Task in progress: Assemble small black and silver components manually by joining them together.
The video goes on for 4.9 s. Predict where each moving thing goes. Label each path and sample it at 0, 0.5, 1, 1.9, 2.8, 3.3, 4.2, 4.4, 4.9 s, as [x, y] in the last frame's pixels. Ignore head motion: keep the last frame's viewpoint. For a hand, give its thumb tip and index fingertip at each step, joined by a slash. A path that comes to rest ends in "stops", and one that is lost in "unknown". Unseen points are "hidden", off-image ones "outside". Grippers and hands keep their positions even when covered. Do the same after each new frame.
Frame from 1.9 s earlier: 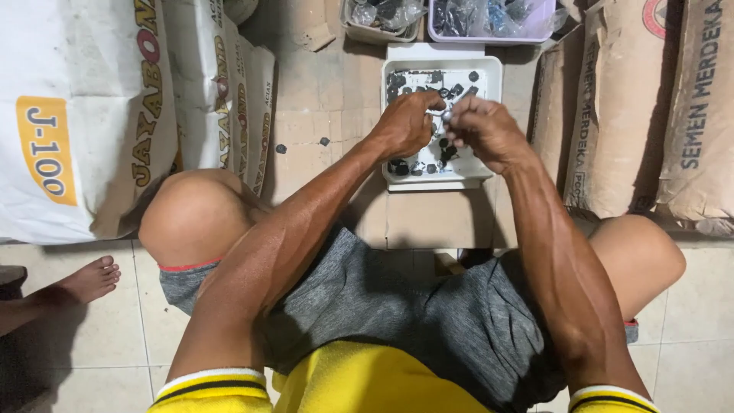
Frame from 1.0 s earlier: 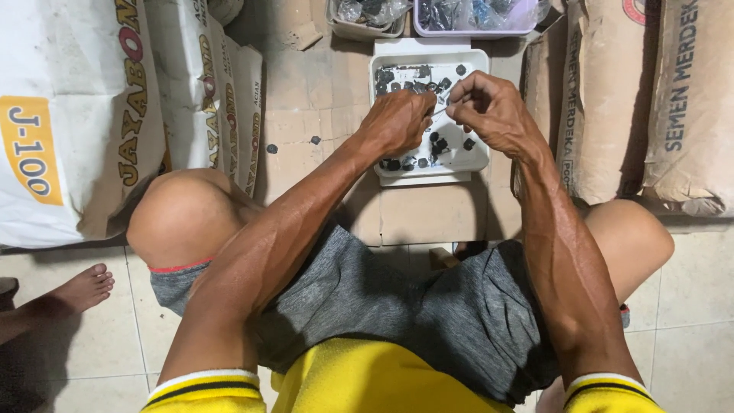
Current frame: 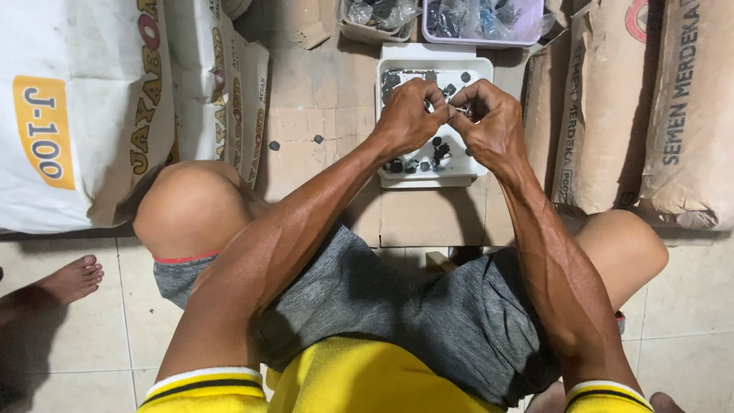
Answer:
silver roofing nail: hidden hidden hidden hidden hidden hidden hidden [482, 118] [461, 121]
left hand: [449, 109]/[439, 117] [411, 112]/[417, 123] [421, 78]/[423, 76] [426, 107]/[434, 94] [434, 114]/[431, 126] [441, 125]/[440, 119] [489, 107]/[494, 94] [484, 107]/[484, 88] [469, 114]/[459, 105]
right hand: [445, 109]/[456, 108] [463, 124]/[464, 122] [434, 137]/[423, 97] [447, 102]/[446, 93] [443, 114]/[450, 101] [448, 110]/[454, 104] [458, 145]/[460, 147] [482, 122]/[481, 118] [465, 130]/[465, 123]

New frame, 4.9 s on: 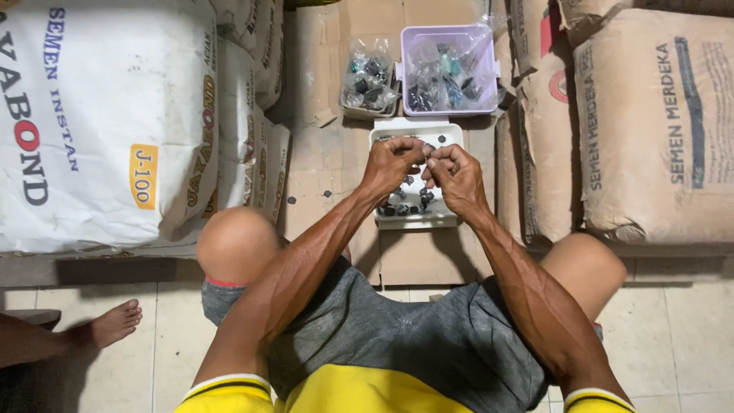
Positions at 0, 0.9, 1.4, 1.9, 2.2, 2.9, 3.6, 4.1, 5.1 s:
left hand: [430, 150]/[425, 145] [424, 175]/[424, 172] [415, 148]/[417, 137] [420, 156]/[424, 147] [416, 164]/[423, 157] [410, 174]/[412, 174] [405, 189]/[405, 190] [418, 173]/[412, 176] [394, 182]/[398, 178]
right hand: [431, 163]/[430, 158] [434, 161]/[434, 154] [430, 181]/[431, 170] [428, 181]/[429, 168] [428, 173]/[427, 168] [437, 172]/[436, 163] [421, 185]/[422, 178] [424, 175]/[424, 170] [420, 202]/[416, 194]

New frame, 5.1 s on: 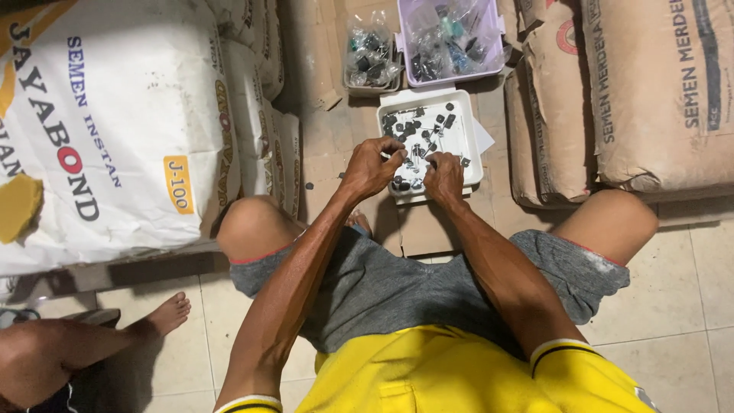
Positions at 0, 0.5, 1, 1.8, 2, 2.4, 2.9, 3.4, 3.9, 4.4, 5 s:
left hand: [402, 151]/[406, 147] [397, 168]/[402, 163] [403, 168]/[406, 162] [407, 147]/[411, 146] [406, 143]/[405, 139] [412, 134]/[410, 130] [414, 131]/[412, 127] [413, 148]/[420, 142] [408, 141]/[410, 137] [408, 144]/[411, 142] [412, 146]/[416, 142]
right hand: [432, 169]/[427, 161] [411, 192]/[411, 189] [409, 176]/[413, 173] [444, 148]/[443, 143] [441, 146]/[444, 143] [442, 141]/[432, 133] [437, 138]/[426, 133] [426, 149]/[423, 144] [446, 147]/[437, 133] [439, 139]/[447, 133] [442, 152]/[436, 152]

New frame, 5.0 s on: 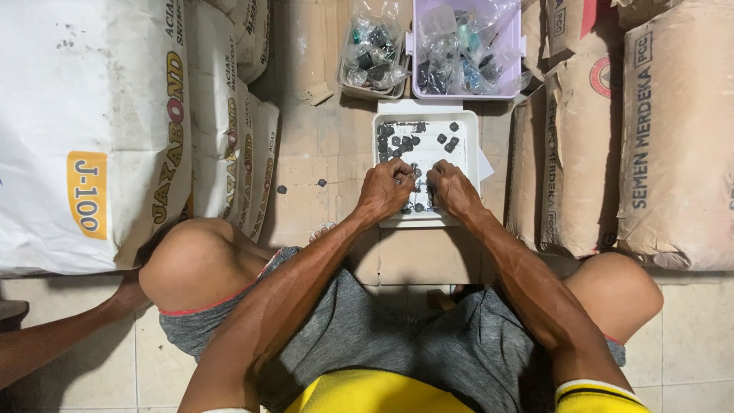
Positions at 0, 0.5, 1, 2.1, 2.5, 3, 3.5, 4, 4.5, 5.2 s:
left hand: [410, 180]/[414, 176] [405, 174]/[410, 167] [407, 186]/[410, 186] [428, 193]/[425, 196] [426, 197]/[423, 199] [418, 195]/[414, 197] [433, 167]/[433, 166] [449, 156]/[450, 156] [463, 163]/[466, 166] [430, 121]/[431, 117]
right hand: [436, 184]/[430, 184] [438, 168]/[439, 165] [451, 170]/[452, 169] [474, 201]/[468, 195] [460, 192]/[455, 187] [470, 182]/[465, 174] [469, 179]/[464, 171] [474, 175]/[468, 168] [465, 172]/[468, 164] [447, 180]/[447, 177]

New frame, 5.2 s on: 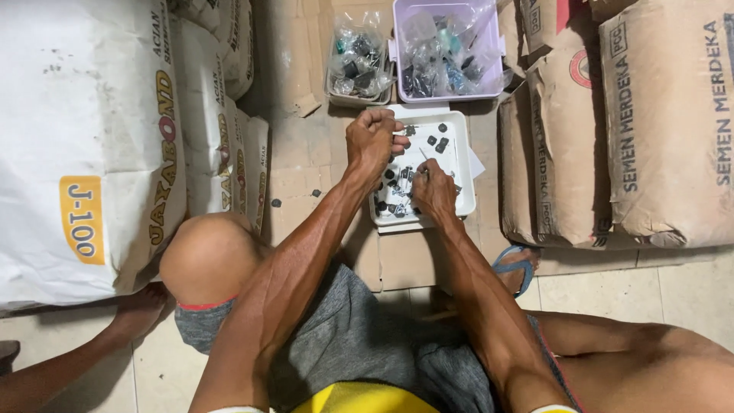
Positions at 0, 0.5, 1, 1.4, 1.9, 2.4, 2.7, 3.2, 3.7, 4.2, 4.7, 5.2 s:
black rubber washer: hidden hidden [407, 161] [404, 130] [405, 129] hidden hidden hidden hidden hidden hidden hidden
left hand: [391, 120]/[392, 116] [383, 131]/[384, 127] [409, 170]/[420, 158] [393, 126]/[397, 130] [401, 127]/[407, 124] [400, 147]/[403, 138] [383, 133]/[382, 122] [386, 134]/[389, 127] [406, 161]/[409, 157] [399, 159]/[400, 157] stops
right hand: [418, 177]/[419, 174] [383, 181]/[383, 175] [413, 160]/[421, 154] [417, 150]/[422, 149] [414, 147]/[416, 147] [422, 157]/[426, 153] [406, 176]/[405, 172] [406, 182]/[407, 178] [409, 164]/[409, 157] [410, 156]/[416, 155] [411, 153]/[416, 138] [399, 163]/[396, 149]

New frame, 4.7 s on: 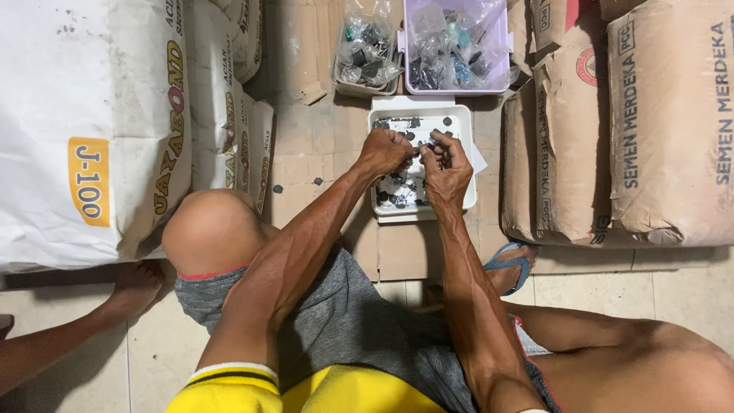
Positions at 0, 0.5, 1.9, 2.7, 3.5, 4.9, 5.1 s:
left hand: [412, 155]/[411, 154] [410, 156]/[410, 154] [409, 156]/[413, 157] [393, 164]/[393, 160] [394, 168]/[396, 165] [411, 138]/[415, 129] [401, 136]/[404, 126]
right hand: [427, 149]/[434, 134] [414, 158]/[413, 144] [416, 165]/[414, 168] [418, 201]/[414, 198] [406, 185]/[403, 180] [424, 183]/[427, 176] [402, 189]/[399, 183]

